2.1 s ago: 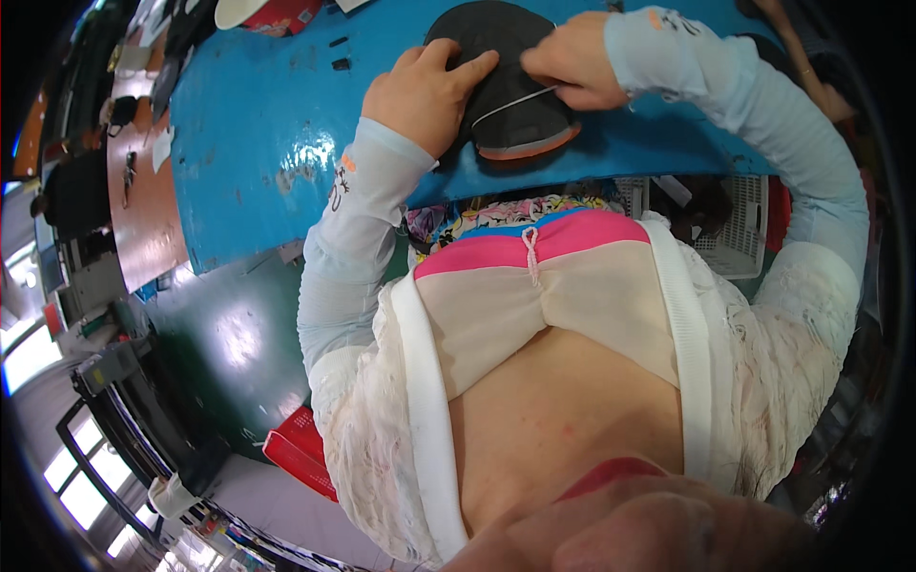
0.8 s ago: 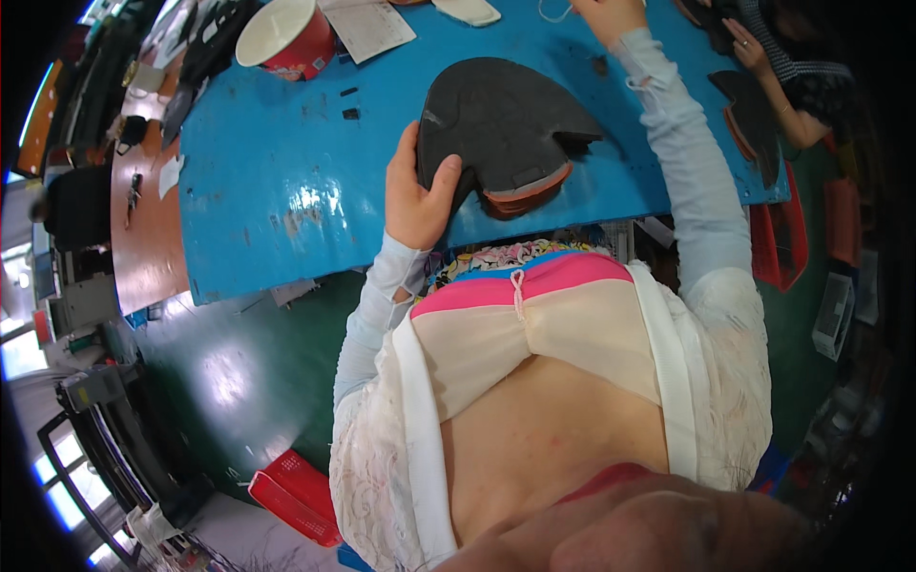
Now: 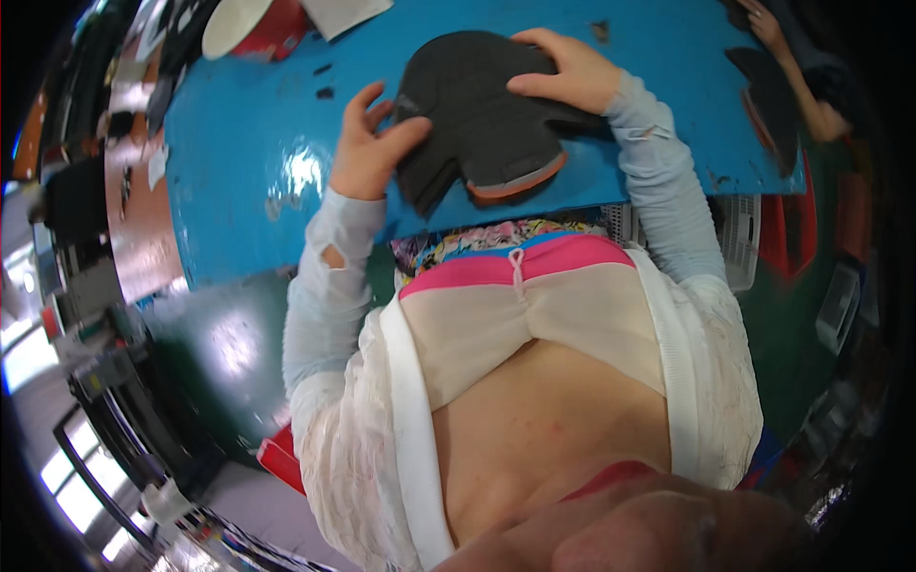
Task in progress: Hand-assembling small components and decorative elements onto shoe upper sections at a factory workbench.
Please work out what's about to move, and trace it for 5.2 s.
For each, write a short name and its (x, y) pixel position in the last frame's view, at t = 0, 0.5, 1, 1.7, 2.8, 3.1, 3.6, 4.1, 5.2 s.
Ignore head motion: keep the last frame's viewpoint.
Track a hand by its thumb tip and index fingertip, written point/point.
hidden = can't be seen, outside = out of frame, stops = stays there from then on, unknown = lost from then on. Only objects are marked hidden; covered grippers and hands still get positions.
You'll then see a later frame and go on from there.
stack of dark shoe uppers: (479, 114) (536, 101) (466, 22) (521, 34) (489, 114) (480, 119) stops
bunch of small black strips: (325, 93) (325, 93) (325, 93) (325, 93) (325, 93) (325, 93) (325, 93) (424, 32) (477, 67)
left hand: (423, 123)/(379, 89) (341, 65)/(350, 48) (315, 50)/(324, 35) (390, 88)/(363, 56) (434, 102)/(400, 71) (366, 93)/(352, 80) (304, 88)/(304, 70) (413, 48)/(427, 19) (486, 83)/(485, 66)
right hand: (512, 81)/(516, 36) (515, 16)/(488, 10) (422, 166)/(385, 90) (520, 50)/(506, 3) (507, 33)/(511, 37) (536, 1)/(548, 7) outside/(544, 0) (531, 6)/outside (490, 79)/(496, 66)

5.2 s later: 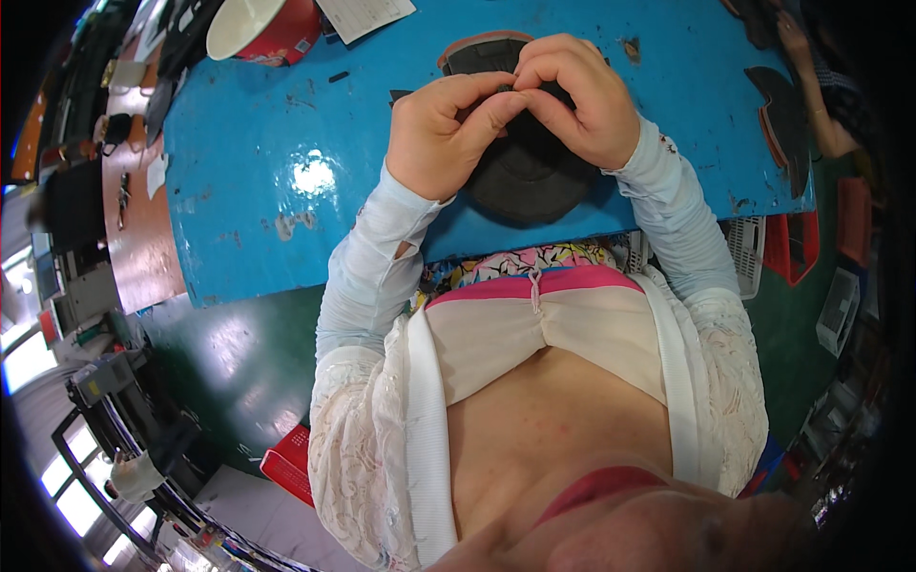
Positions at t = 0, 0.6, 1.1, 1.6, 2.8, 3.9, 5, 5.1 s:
bunch of small black strips: (510, 86) (508, 83) (470, 67) hidden hidden (525, 133) (530, 110) (530, 108)
left hand: (517, 102)/(514, 82) (511, 103)/(509, 79) (486, 94)/(485, 78) (537, 224)/(546, 205) (543, 174)/(534, 163) (521, 146)/(512, 131) (534, 127)/(530, 100) (532, 127)/(531, 101)
right hand: (520, 97)/(529, 86) (532, 85)/(525, 69) (548, 95)/(549, 84) (576, 119)/(579, 112) (578, 134)/(558, 119) (551, 140)/(555, 127) (549, 129)/(549, 117) (552, 126)/(549, 116)

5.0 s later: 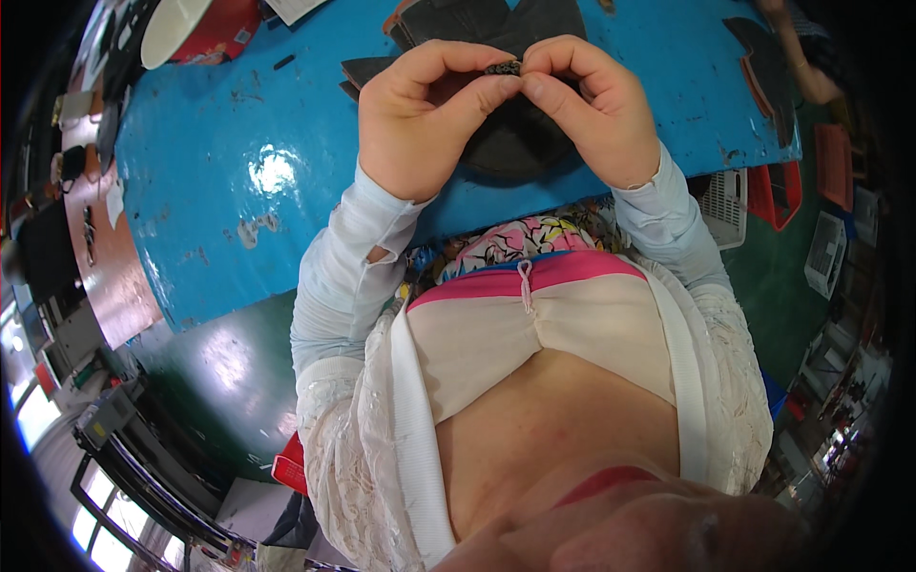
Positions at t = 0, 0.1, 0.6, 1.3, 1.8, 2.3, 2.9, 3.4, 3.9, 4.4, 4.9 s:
left hand: (508, 86)/(501, 56) (506, 86)/(502, 58) (505, 84)/(502, 55) (513, 92)/(507, 64) (493, 159)/(508, 127) (492, 157)/(505, 123) (469, 120)/(468, 78) (472, 121)/(471, 77) (471, 122)/(472, 79) (487, 118)/(497, 72) (494, 135)/(508, 90)
right hand: (526, 87)/(523, 74) (529, 84)/(524, 74) (521, 86)/(520, 76) (527, 89)/(519, 83) (525, 68)/(530, 60) (496, 72)/(498, 64) (490, 71)/(491, 60) (512, 80)/(497, 69) (564, 54)/(551, 49) (541, 69)/(532, 59) (556, 65)/(520, 57)

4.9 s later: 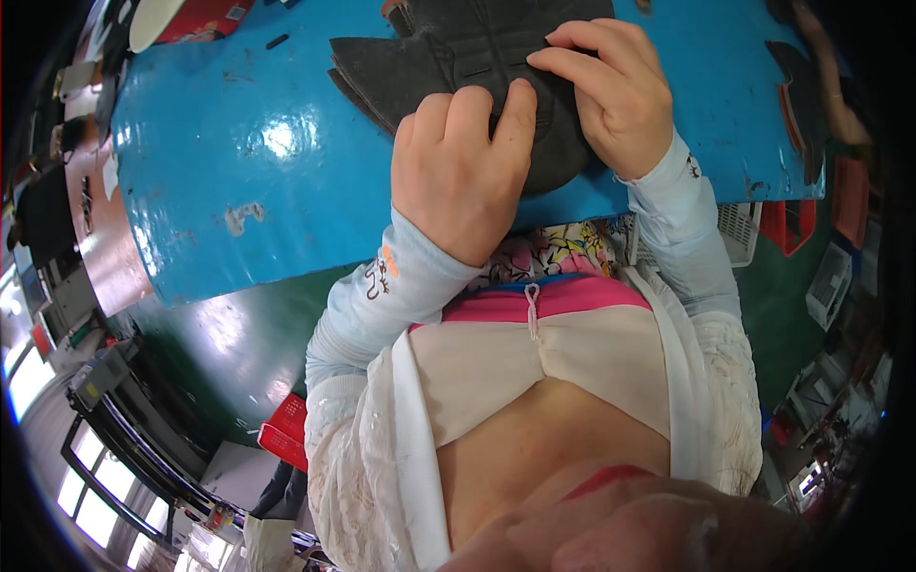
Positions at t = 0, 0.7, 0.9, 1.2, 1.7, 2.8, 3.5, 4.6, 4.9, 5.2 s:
bunch of small black strips: hidden hidden (317, 125) (329, 133) (338, 123) stops
thin black strip piece: (276, 40) (276, 40) (276, 40) (276, 40) (269, 46) hidden hidden hidden hidden (513, 179)
left hand: (501, 137)/(522, 88) (440, 124)/(438, 100) (323, 128)/(308, 99) (334, 140)/(314, 94) (267, 47)/(267, 30) (442, 107)/(446, 92) (439, 117)/(452, 89) (491, 94)/(512, 52) (484, 86)/(504, 51) (502, 187)/(488, 168)
right hand: (581, 65)/(540, 52) (606, 46)/(585, 26) outside (528, 52)/(497, 58) outside (548, 84)/(552, 75) (542, 41)/(547, 34) (568, 52)/(549, 40) (577, 35)/(564, 29) (530, 174)/(532, 159)

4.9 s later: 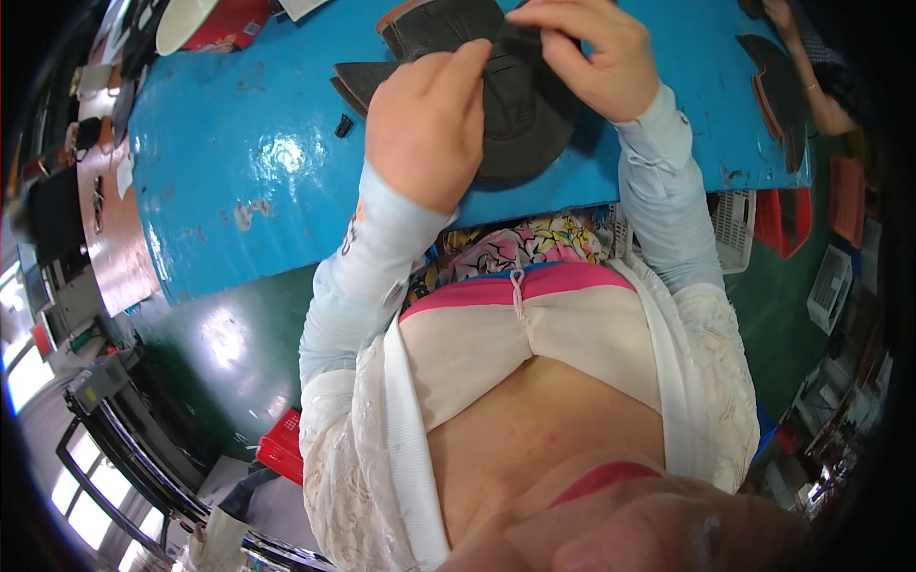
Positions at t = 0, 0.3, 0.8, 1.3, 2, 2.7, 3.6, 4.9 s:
left hand: (467, 93)/(483, 61) (482, 177)/(468, 158) (504, 197)/(500, 176) (497, 183)/(499, 164) (470, 164)/(487, 142) (455, 113)/(467, 77) (473, 122)/(479, 87) (427, 124)/(429, 99)
right hand: (547, 42)/(534, 37) (506, 163)/(506, 148) (517, 185)/(516, 172) (515, 168)/(513, 159) (536, 157)/(531, 155) (518, 51)/(522, 41) (545, 71)/(546, 54) (483, 60)/(482, 50)

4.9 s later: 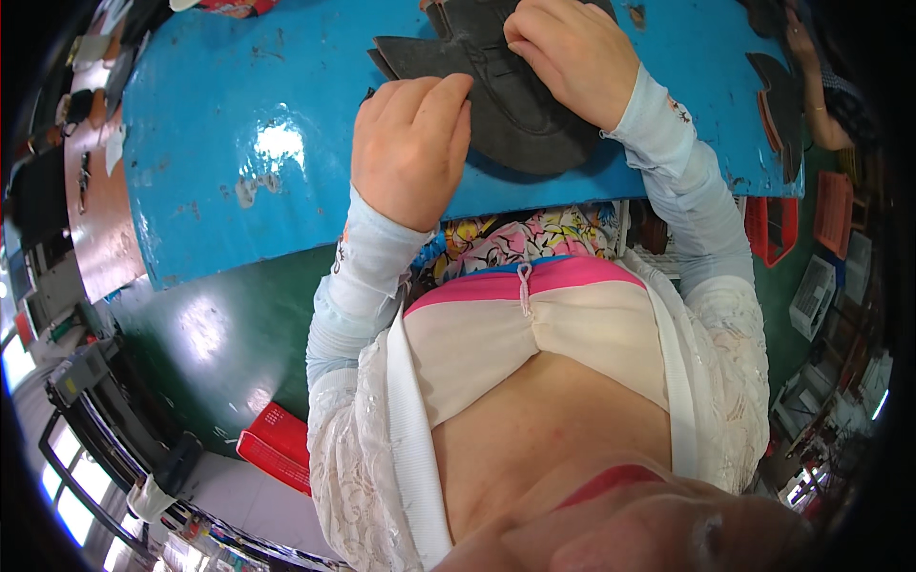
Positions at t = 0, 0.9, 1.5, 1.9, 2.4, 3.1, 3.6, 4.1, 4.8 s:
left hand: (460, 103)/(467, 78) (463, 94)/(478, 56) (519, 168)/(518, 144) (506, 156)/(505, 126) (474, 120)/(482, 88) (476, 108)/(490, 66) (475, 101)/(479, 54) (451, 113)/(457, 77) (421, 139)/(420, 115)
right hand: (521, 48)/(522, 38) (536, 60)/(532, 49) (533, 159)/(534, 148) (548, 151)/(551, 145) (520, 58)/(527, 50) (540, 65)/(521, 55) (537, 64)/(517, 47) (579, 62)/(619, 52) (757, 99)/(779, 90)

